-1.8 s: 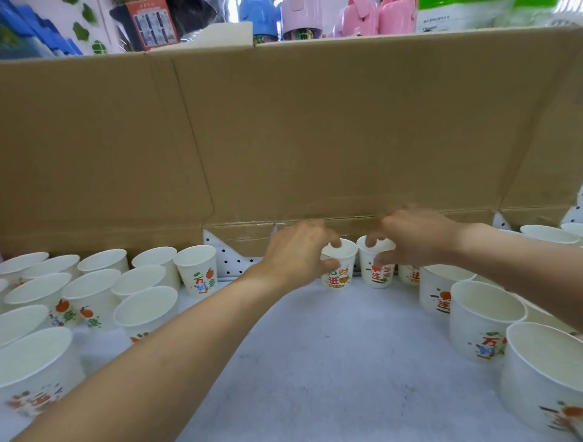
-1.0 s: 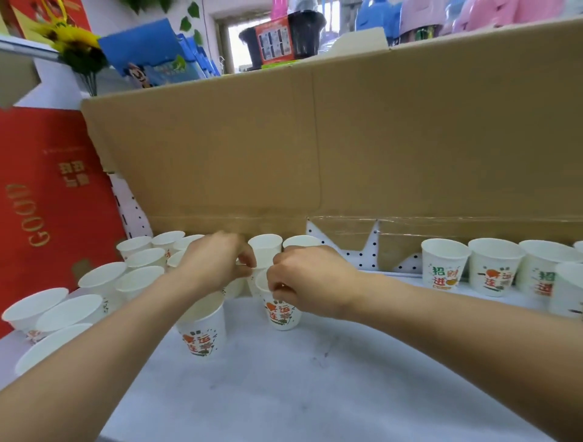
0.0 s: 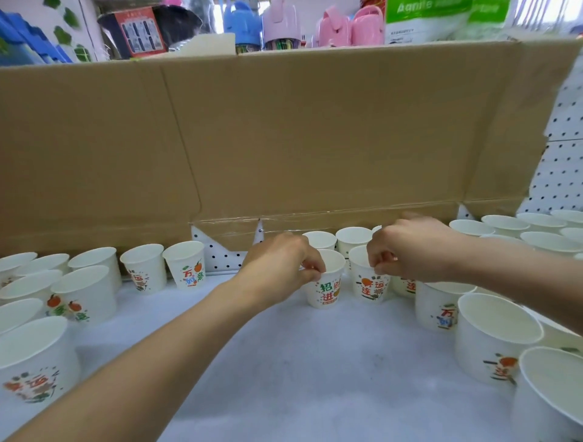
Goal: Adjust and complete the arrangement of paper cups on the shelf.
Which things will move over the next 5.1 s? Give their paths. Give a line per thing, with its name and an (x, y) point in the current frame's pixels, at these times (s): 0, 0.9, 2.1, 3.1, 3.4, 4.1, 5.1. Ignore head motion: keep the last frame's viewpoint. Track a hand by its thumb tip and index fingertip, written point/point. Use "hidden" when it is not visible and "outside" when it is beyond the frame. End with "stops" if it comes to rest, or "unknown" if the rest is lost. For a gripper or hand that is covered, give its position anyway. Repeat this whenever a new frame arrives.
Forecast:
white printed paper cup: (369, 273) (371, 261) stops
white printed paper cup: hidden outside (284, 340) (333, 312) (338, 311) (337, 296) (337, 296)
white printed paper cup: (33, 363) (33, 363) (377, 314) (393, 309) (395, 308) hidden hidden
white printed paper cup: (16, 316) (16, 316) (16, 316) (16, 316) (16, 316) (16, 316) (200, 397)
white printed paper cup: (86, 293) (86, 293) (86, 293) (86, 293) (86, 293) (86, 293) (284, 407)
left hand: (319, 270)/(324, 273) (132, 358)/(128, 304) (311, 325)/(287, 279) (370, 298)/(311, 245) (381, 295)/(319, 248) outside/(1, 307) (185, 441)/(202, 324)
right hand: (371, 259)/(372, 261) (135, 359)/(121, 301) (351, 322)/(357, 253) (378, 300)/(379, 244) (366, 293)/(374, 236) (84, 298)/(67, 265) outside/(260, 331)

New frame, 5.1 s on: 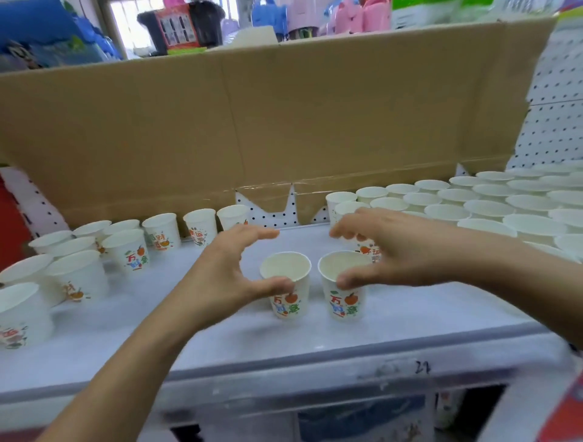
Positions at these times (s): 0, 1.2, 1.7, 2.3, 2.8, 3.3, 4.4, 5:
white printed paper cup: (286, 284) (391, 267) (394, 265) hidden hidden hidden (411, 249) (411, 249)
white printed paper cup: (344, 284) (442, 261) (441, 260) hidden hidden hidden (461, 246) (461, 246)
white printed paper cup: outside outside outside outside outside (21, 327) (427, 294) (424, 295)
white printed paper cup: (18, 315) (18, 315) (18, 315) (18, 315) (16, 319) (102, 314) (473, 287) (473, 288)
left hand: (296, 287)/(286, 235) (420, 259)/(367, 217) (423, 252)/(367, 214) (114, 302)/(82, 269) outside (43, 311)/(44, 278) (460, 300)/(399, 231) (457, 308)/(399, 240)
right hand: (337, 286)/(325, 237) (434, 261)/(419, 209) (433, 260)/(419, 202) (137, 310)/(132, 277) outside (45, 309)/(77, 254) (476, 286)/(469, 231) (473, 285)/(466, 232)

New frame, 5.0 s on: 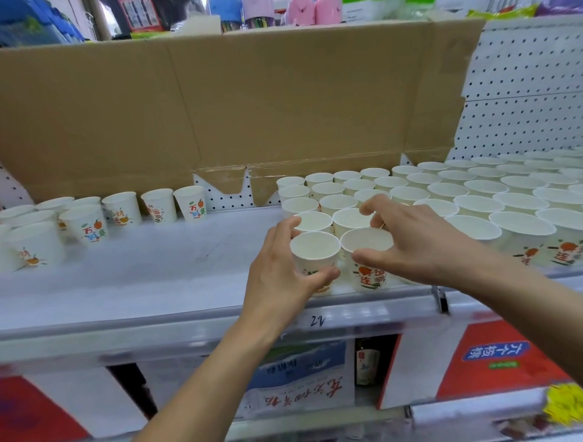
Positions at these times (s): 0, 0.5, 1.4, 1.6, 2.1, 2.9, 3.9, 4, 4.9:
white printed paper cup: (159, 206) (159, 206) (159, 206) (160, 204) (213, 200) (227, 193) stops
white printed paper cup: (191, 202) (191, 202) (191, 202) (189, 203) (246, 197) (256, 187) stops
white printed paper cup: (86, 223) (86, 223) (86, 223) (86, 223) (86, 223) (86, 223) (161, 221) (185, 220) (229, 211)
white printed paper cup: (122, 209) (122, 209) (122, 209) (122, 209) (122, 209) (122, 209) (204, 211) (230, 214) (262, 208)
left hand: (342, 271)/(303, 214) (345, 275)/(302, 213) (151, 190)/(146, 180) (159, 193)/(154, 188) (218, 189)/(209, 184) (192, 180)/(184, 167) (165, 218)/(158, 197) (192, 216)/(185, 194) (235, 208)/(222, 180)
right hand: (351, 251)/(358, 209) (358, 255)/(366, 240) (189, 189)/(186, 185) (188, 192)/(187, 191) (247, 187)/(246, 188) (212, 178)/(219, 174) (197, 200)/(195, 202) (223, 205)/(223, 204) (258, 200)/(256, 196)

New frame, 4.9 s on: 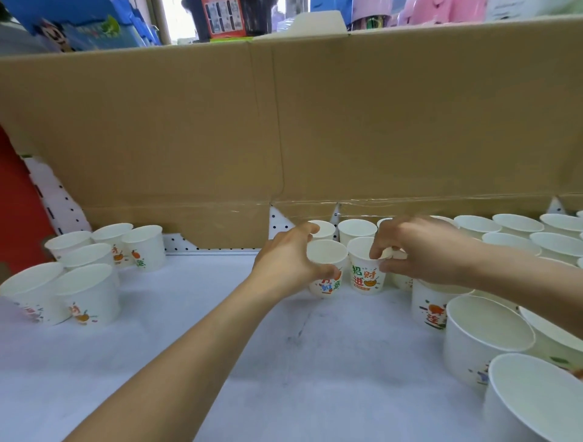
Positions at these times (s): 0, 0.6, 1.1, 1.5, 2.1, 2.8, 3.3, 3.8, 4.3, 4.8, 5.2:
white printed paper cup: (325, 267) (324, 255) stops
white printed paper cup: (366, 264) (368, 252) stops
white printed paper cup: (36, 293) (35, 295) (34, 296) (197, 307) (330, 305) (330, 289) stops
white printed paper cup: (88, 294) (88, 294) (76, 297) (273, 287) (387, 303) (387, 309) stops
white printed paper cup: (87, 257) (87, 257) (87, 257) (87, 257) (87, 257) (87, 257) (87, 257) (85, 271) (96, 301) (311, 367) (339, 359)
white printed paper cup: (144, 247) (144, 247) (144, 247) (144, 247) (144, 247) (144, 247) (144, 247) (143, 250) (163, 284) (393, 363) (408, 359)
left hand: (339, 269)/(317, 224) (61, 264)/(29, 229) (43, 297)/(43, 264) (211, 303)/(201, 251) (355, 307)/(316, 244) (260, 278)/(242, 235) (107, 258)/(80, 232) (98, 261)/(81, 235) (109, 290)/(106, 259) (342, 365)/(309, 299) (368, 355)/(324, 295)
right hand: (373, 261)/(367, 253) (105, 292)/(115, 229) (46, 297)/(85, 242) (255, 298)/(275, 216) (375, 307)/(371, 238) (269, 267)/(269, 220) (120, 242)/(149, 214) (111, 242)/(140, 217) (130, 281)/(150, 227) (383, 395)/(356, 302) (417, 364)/(422, 355)

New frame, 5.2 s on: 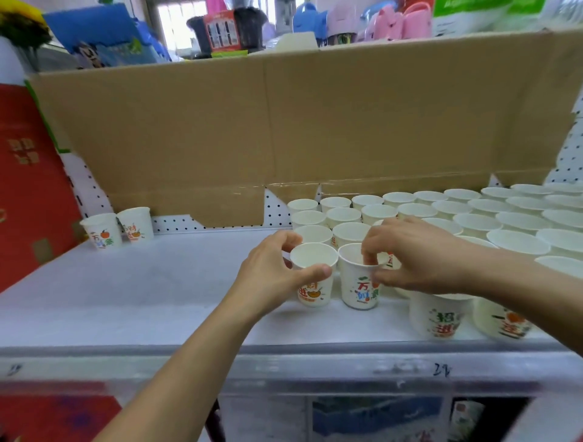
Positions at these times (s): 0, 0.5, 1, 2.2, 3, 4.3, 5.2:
white printed paper cup: (313, 273) (313, 271) hidden hidden (316, 259) stops
white printed paper cup: (362, 275) (364, 268) hidden hidden (366, 255) (354, 256) (364, 259)
white printed paper cup: (102, 231) (102, 231) (102, 231) (216, 282) (317, 301) (316, 302) (322, 303)
white printed paper cup: (136, 224) (136, 224) (136, 224) (250, 240) (370, 305) (376, 306) (377, 306)
left hand: (331, 266)/(304, 237) (323, 257)/(295, 227) (121, 219)/(105, 200) (225, 281)/(211, 232) (353, 315)/(319, 253) (348, 310)/(313, 241) (343, 317)/(338, 301)
right hand: (364, 271)/(367, 266) (341, 261)/(335, 246) (136, 231)/(137, 204) (263, 237)/(262, 238) (375, 297)/(369, 294) (342, 252)/(358, 260) (380, 308)/(385, 299)

